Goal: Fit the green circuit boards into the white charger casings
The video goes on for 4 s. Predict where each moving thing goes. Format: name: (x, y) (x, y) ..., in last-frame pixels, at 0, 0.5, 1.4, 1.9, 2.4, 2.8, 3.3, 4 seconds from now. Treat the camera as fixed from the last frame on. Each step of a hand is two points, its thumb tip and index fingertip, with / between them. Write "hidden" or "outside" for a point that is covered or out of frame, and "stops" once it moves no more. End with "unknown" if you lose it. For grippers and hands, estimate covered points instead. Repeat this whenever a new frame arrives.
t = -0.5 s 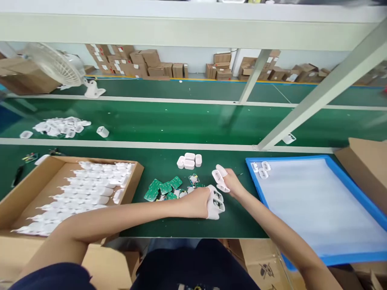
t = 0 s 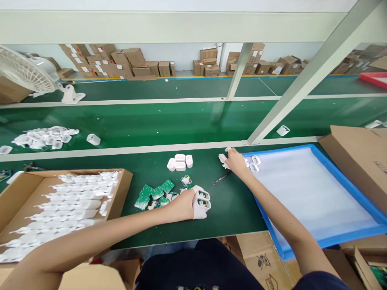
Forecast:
pair of white charger casings: (203, 200) (197, 202) (177, 198) (184, 196) (185, 206) (166, 180) (163, 163) (163, 165)
bunch of white plug caps: (254, 164) (251, 160) (225, 157) (230, 162) stops
left hand: (206, 218)/(207, 203) (200, 221)/(202, 205) (179, 216)/(181, 195) (176, 210)/(183, 199) (179, 219)/(182, 212) (159, 198)/(162, 186) (167, 164)/(166, 159) (36, 217)/(57, 201)
right hand: (224, 154)/(227, 154) (247, 160)/(250, 158) (218, 163)/(216, 156) (183, 185)/(180, 187) (178, 195)/(176, 200) (184, 196)/(184, 193) (186, 203)/(180, 194) (103, 220)/(104, 208)

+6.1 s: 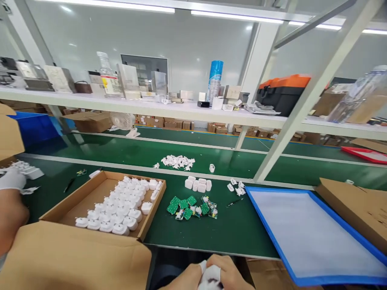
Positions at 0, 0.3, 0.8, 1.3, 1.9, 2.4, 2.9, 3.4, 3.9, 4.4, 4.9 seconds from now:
pair of white charger casings: (210, 278) (211, 255) (213, 224) (213, 221) (209, 208) (207, 206) (210, 210) (207, 209) (208, 212) (208, 211) (210, 214)
pair of white plug caps: hidden hidden (224, 208) (217, 209) (213, 205) (215, 197) (212, 201) (215, 202) (212, 203) (216, 202) (219, 204)
green circuit boards: hidden (209, 262) (221, 223) (211, 222) (209, 215) (210, 209) (209, 213) (211, 214) (210, 215) (211, 215) (214, 216)
left hand: outside (217, 271)/(216, 256) (219, 239)/(217, 224) (219, 227)/(216, 218) (210, 217)/(213, 200) (209, 214)/(208, 199) (210, 220)/(214, 205) (210, 221)/(213, 203) (210, 224)/(213, 207) (212, 225)/(214, 204) (212, 224)/(213, 204)
right hand: (209, 281)/(207, 282) (207, 236)/(216, 244) (222, 196)/(222, 207) (216, 195)/(219, 202) (212, 192)/(214, 198) (214, 186)/(216, 194) (210, 188)/(214, 197) (213, 188)/(217, 198) (212, 194)/(219, 199) (214, 189)/(216, 198) (215, 192)/(215, 197)

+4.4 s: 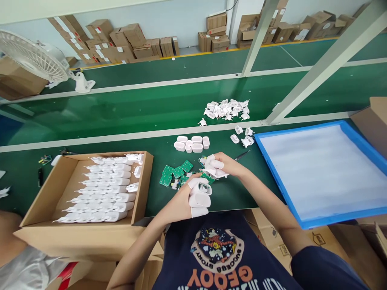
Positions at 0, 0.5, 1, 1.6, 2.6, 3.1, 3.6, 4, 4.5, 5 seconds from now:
pair of white charger casings: (201, 194) (204, 199) (200, 198) (203, 200) (186, 183) (193, 189) (197, 191) (184, 190) (184, 195) (186, 192)
pair of white plug caps: (212, 168) (215, 172) (213, 175) (214, 175) (243, 136) (245, 142) stops
left hand: (208, 214)/(208, 182) (207, 212)/(207, 184) (205, 214)/(206, 185) (208, 219)/(209, 187) (189, 190)/(189, 171) (183, 196)/(189, 190) (192, 198)/(193, 196) (188, 198)/(187, 179) (190, 202)/(185, 185) (193, 205)/(202, 193)
right hand: (206, 165)/(211, 172) (208, 171)/(209, 174) (206, 172)/(208, 173) (208, 175)/(210, 175) (236, 139)/(239, 130) (192, 178)/(184, 182) (194, 180)/(188, 185) (190, 176)/(187, 179) (198, 164)/(201, 169) (160, 173)/(160, 170)

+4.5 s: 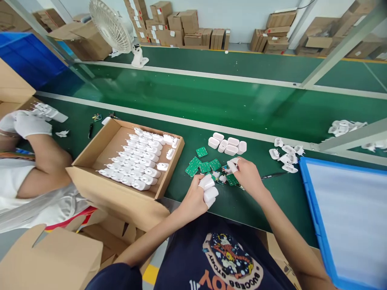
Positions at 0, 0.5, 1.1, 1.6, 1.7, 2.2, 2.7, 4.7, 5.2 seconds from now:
pair of white charger casings: (209, 188) (209, 187) (209, 197) (192, 183) (192, 176) (203, 131) (207, 134) (211, 127) (211, 127)
pair of white charger casings: (162, 167) (162, 167) (161, 166) (182, 130) (212, 131) (278, 193) (281, 189) (243, 196) (233, 182)
left hand: (212, 197)/(213, 179) (214, 201)/(226, 193) (210, 206)/(216, 192) (191, 175)/(202, 176) (194, 174)/(201, 169) (207, 129)/(205, 125) (212, 138)/(210, 129) unknown
right hand: (232, 163)/(231, 169) (195, 159)/(194, 156) (164, 163)/(163, 162) (188, 128)/(189, 130) (218, 124)/(216, 128) (293, 193)/(288, 198) (294, 189)/(285, 188) (240, 175)/(254, 183) (235, 172)/(238, 169)

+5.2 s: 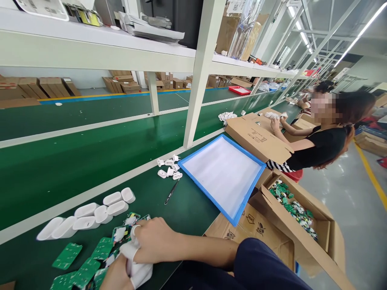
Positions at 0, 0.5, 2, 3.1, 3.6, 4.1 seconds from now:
pair of white charger casings: (138, 266) (144, 271) (138, 276) (129, 272) (131, 275) (133, 278)
green circuit boards: (150, 270) (147, 267) (144, 262) (135, 259) (129, 262) (125, 259)
left hand: (145, 263)/(134, 265) (147, 268)/(139, 264) (146, 275)/(143, 248) (142, 269)/(138, 235) (141, 274)/(139, 237) (139, 266)/(140, 242)
right hand: (131, 254)/(137, 241) (138, 243)/(147, 241) (130, 248)/(132, 251) (118, 233)/(115, 237) (123, 236)/(117, 237) (113, 238)/(111, 243)

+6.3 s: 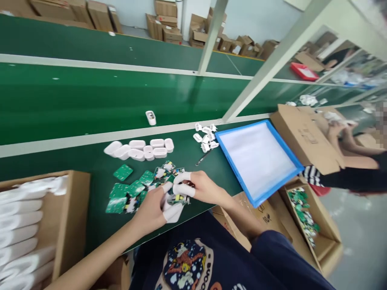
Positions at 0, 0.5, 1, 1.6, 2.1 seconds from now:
pair of white charger casings: (173, 209) (173, 209) (167, 205) (161, 199) (144, 191)
green circuit boards: (178, 199) (178, 196) (172, 189) (168, 184) (168, 184)
left hand: (179, 204)/(176, 199) (181, 201)/(181, 190) (174, 194)/(175, 180) (165, 188)/(155, 193) (138, 200)/(140, 194)
right hand: (177, 193)/(174, 188) (174, 182)/(182, 186) (167, 174)/(172, 176) (206, 143)/(209, 149) (195, 172)/(191, 168)

